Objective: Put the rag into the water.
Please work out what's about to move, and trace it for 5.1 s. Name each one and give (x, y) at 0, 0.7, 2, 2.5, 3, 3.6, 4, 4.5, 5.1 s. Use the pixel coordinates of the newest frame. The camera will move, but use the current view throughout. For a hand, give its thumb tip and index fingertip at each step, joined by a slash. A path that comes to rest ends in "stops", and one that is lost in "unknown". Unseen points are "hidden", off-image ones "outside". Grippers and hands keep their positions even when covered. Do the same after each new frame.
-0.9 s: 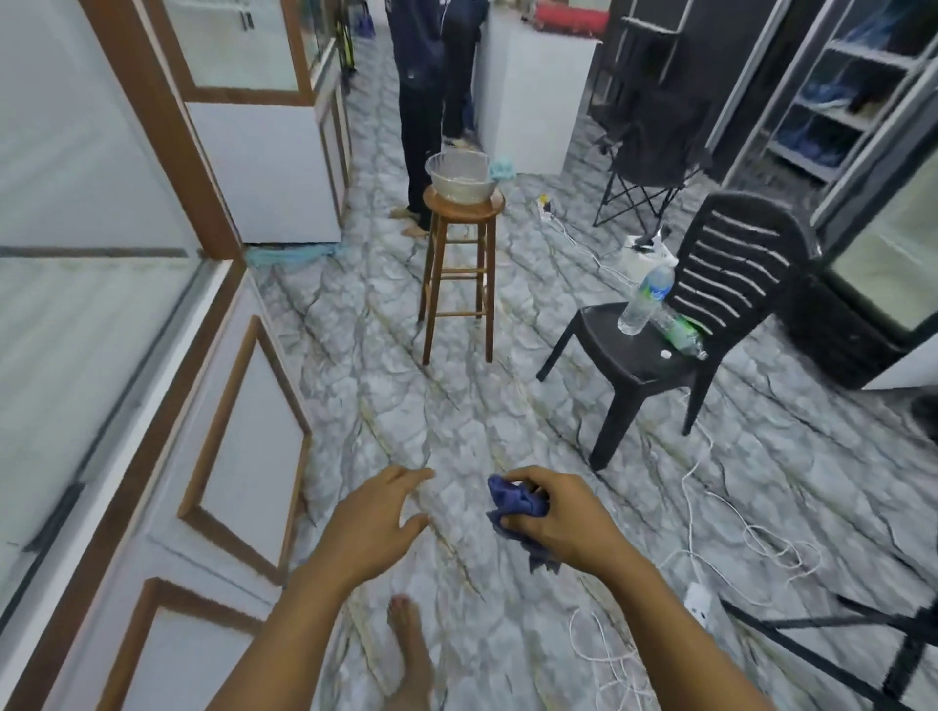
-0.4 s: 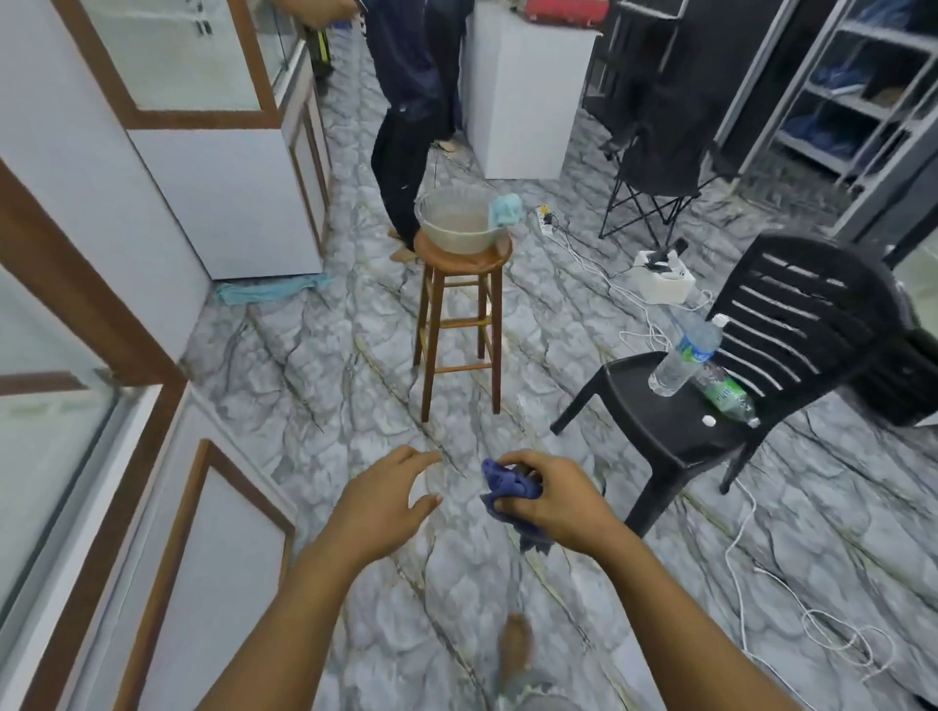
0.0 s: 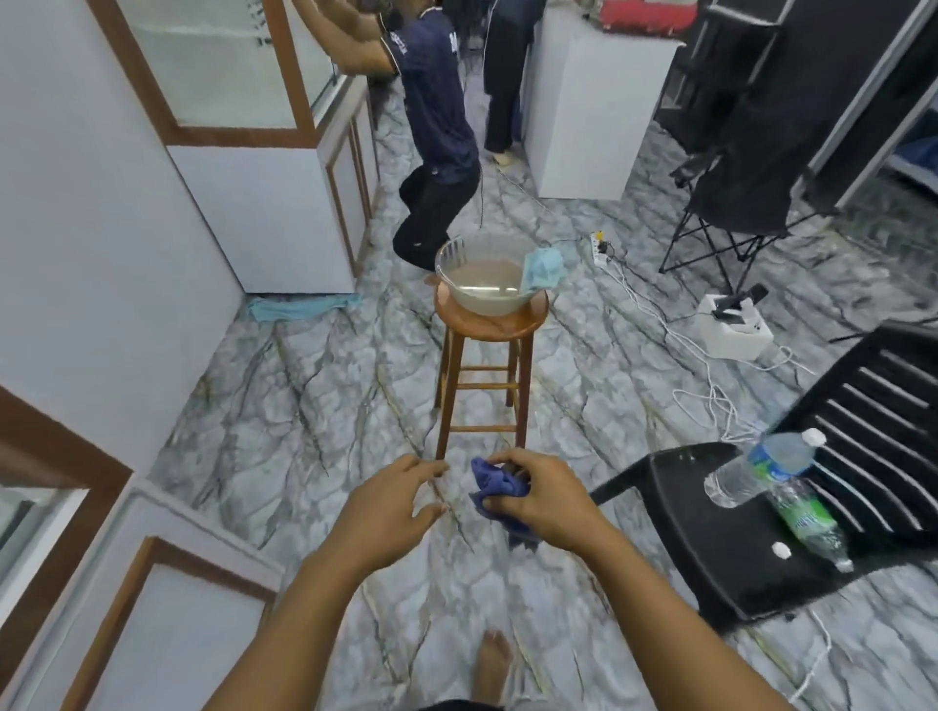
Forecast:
dark blue rag: (498, 491) (488, 295) (487, 286) (490, 292) (486, 296) stops
left hand: (446, 498)/(448, 454) (482, 297)/(477, 299) (452, 270)/(460, 275) (452, 273)/(457, 269) (451, 300)/(468, 292) (434, 290)/(459, 285) (456, 298)/(466, 289) stops
right hand: (484, 503)/(485, 468) (477, 309)/(473, 291) (533, 273)/(518, 269) (527, 274)/(509, 270) (512, 292)/(504, 284) (517, 294)/(502, 292) (505, 295)/(504, 283) stops

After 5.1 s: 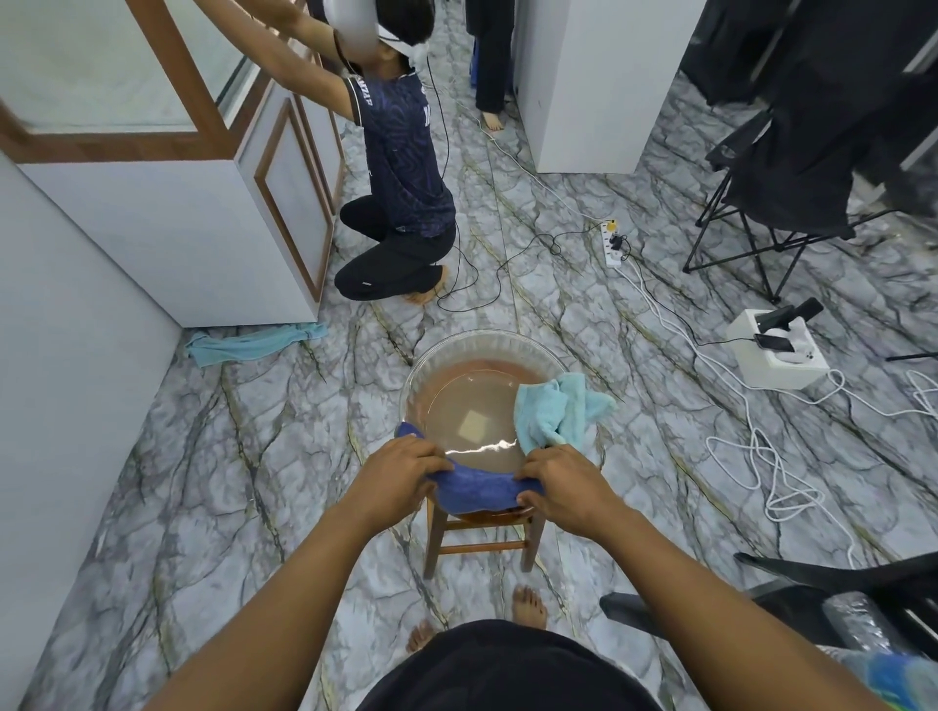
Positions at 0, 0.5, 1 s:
right hand: (517, 488)/(510, 468) (524, 483)/(513, 470) (526, 493)/(525, 496)

